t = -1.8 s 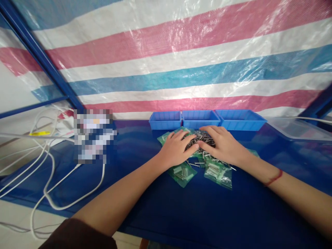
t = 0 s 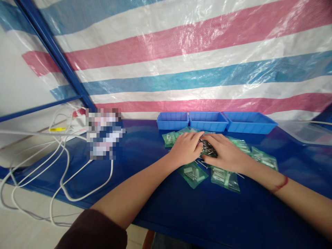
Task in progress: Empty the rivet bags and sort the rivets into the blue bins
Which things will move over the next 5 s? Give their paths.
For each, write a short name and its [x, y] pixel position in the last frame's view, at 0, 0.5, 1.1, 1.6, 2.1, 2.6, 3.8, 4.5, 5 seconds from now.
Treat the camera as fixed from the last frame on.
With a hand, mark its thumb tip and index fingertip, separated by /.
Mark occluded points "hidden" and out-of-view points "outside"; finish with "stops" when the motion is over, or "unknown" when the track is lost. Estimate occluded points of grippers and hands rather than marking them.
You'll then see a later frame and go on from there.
pile of loose silver rivets: [209, 148] [210, 145] [214, 149] [210, 147] [206, 142] [204, 142] [226, 159] stops
green rivet bag: [225, 178] [225, 178] [225, 178] [222, 173] [215, 154] [219, 157] [215, 141] stops
green rivet bag: [193, 174] [193, 174] [193, 174] [193, 174] [195, 158] [194, 168] stops
left hand: [201, 143]/[204, 133] [207, 142]/[203, 134] [202, 142]/[204, 138] [204, 178]/[206, 139] [205, 165]/[204, 144] [206, 157]/[204, 146] [214, 144]/[210, 145] [215, 135]/[207, 144] [216, 142]/[205, 148]
right hand: [204, 155]/[199, 142] [203, 146]/[202, 143] [211, 137]/[205, 135] [221, 185]/[201, 143] [208, 164]/[204, 147] [215, 166]/[206, 150] [213, 153]/[213, 154] [228, 142]/[214, 129] [216, 148]/[216, 153]

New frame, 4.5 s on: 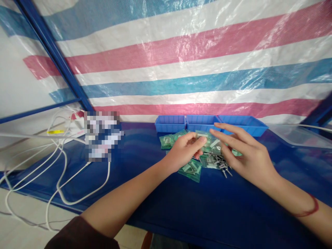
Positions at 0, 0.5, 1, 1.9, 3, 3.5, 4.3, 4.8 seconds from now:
green rivet bag: [209, 142] [210, 141] [164, 106] hidden hidden hidden hidden hidden
green rivet bag: [191, 169] [191, 169] [191, 169] [188, 168] [203, 146] [204, 146] [192, 127] hidden
left hand: [210, 138]/[203, 146] [211, 144]/[201, 150] [162, 105]/[160, 105] [192, 138]/[194, 140] [206, 143]/[199, 149] [198, 146]/[209, 145] [190, 128]/[188, 127] [180, 118]/[175, 113]
right hand: [221, 144]/[209, 132] [210, 150]/[212, 154] [223, 135]/[218, 136] [191, 172]/[187, 170] [219, 150]/[205, 147] [213, 137]/[210, 156] [214, 140]/[212, 145] [211, 146]/[212, 152]

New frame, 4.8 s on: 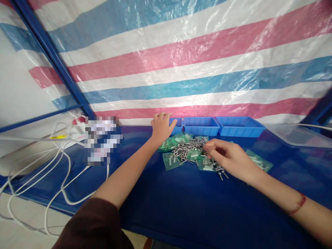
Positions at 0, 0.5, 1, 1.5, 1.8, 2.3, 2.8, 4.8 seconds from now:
pile of loose silver rivets: [196, 152] [196, 152] [196, 152] [204, 152] [206, 152] [210, 156] stops
green rivet bag: [205, 163] [205, 163] [205, 163] [205, 163] [205, 163] [200, 158] [207, 147] [169, 118]
left hand: [176, 121]/[171, 116] [189, 163]/[190, 153] [181, 172]/[177, 161] [187, 160]/[182, 161] [201, 171]/[198, 161] [202, 161]/[200, 157] [200, 149]/[199, 148] [166, 116]/[164, 115]
right hand: [205, 148]/[206, 154] [201, 157]/[205, 165] [198, 161]/[200, 169] [220, 169]/[213, 161] [211, 173]/[207, 161] [206, 157]/[205, 161] [203, 152]/[201, 151] [226, 157]/[223, 142]

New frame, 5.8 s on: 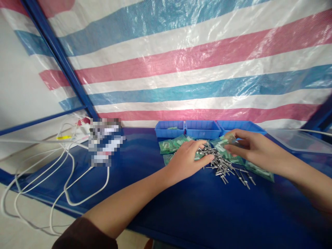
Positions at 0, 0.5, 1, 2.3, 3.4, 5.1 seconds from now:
green rivet bag: [224, 145] [213, 144] [215, 145] [207, 144] [174, 128] hidden
green rivet bag: [234, 158] hidden hidden hidden [228, 149] [209, 148]
left hand: [213, 157]/[209, 144] [208, 148]/[208, 148] [203, 149]/[211, 142] [207, 147]/[203, 150] [203, 151]/[205, 145] [205, 146]/[204, 146]
right hand: [223, 147]/[225, 146] [213, 152]/[216, 146] [213, 143]/[214, 147] [207, 150]/[205, 151] [227, 150]/[235, 147] unknown

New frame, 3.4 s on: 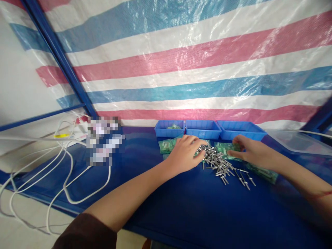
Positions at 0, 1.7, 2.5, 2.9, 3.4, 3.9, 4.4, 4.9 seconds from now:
green rivet bag: [228, 150] [210, 148] [209, 148] [170, 121] [174, 127] hidden hidden hidden
green rivet bag: [179, 141] [179, 141] [179, 141] [179, 141] [179, 141] [178, 142] [201, 146] [209, 143]
left hand: [204, 151]/[206, 146] [206, 146]/[205, 147] [204, 145]/[205, 142] [166, 120]/[165, 118] [167, 129]/[165, 127] [169, 144]/[167, 140] [202, 140]/[200, 142] [207, 141]/[200, 141]

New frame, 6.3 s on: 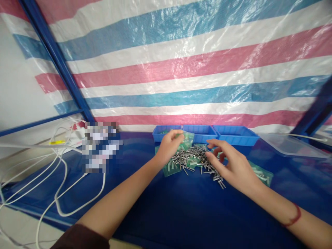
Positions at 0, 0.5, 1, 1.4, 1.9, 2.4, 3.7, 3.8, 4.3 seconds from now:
green rivet bag: [186, 139] [172, 133] hidden hidden hidden hidden hidden hidden hidden
green rivet bag: [158, 151] [167, 152] [163, 151] [167, 136] [196, 161] [198, 146] [169, 117] [170, 130] [168, 132]
left hand: [182, 135]/[183, 133] [171, 144]/[167, 145] [168, 150]/[166, 143] [172, 137]/[170, 134] [211, 168]/[207, 162] [199, 151]/[199, 149] [170, 121]/[170, 122] [171, 124]/[169, 123] [176, 172]/[172, 158]
right hand: [208, 155]/[205, 144] [203, 162]/[199, 152] [200, 166]/[196, 157] [198, 167]/[196, 168] [204, 154]/[203, 158] [207, 150]/[206, 157] [206, 149]/[204, 149] [207, 149]/[204, 149] [202, 153]/[201, 154]

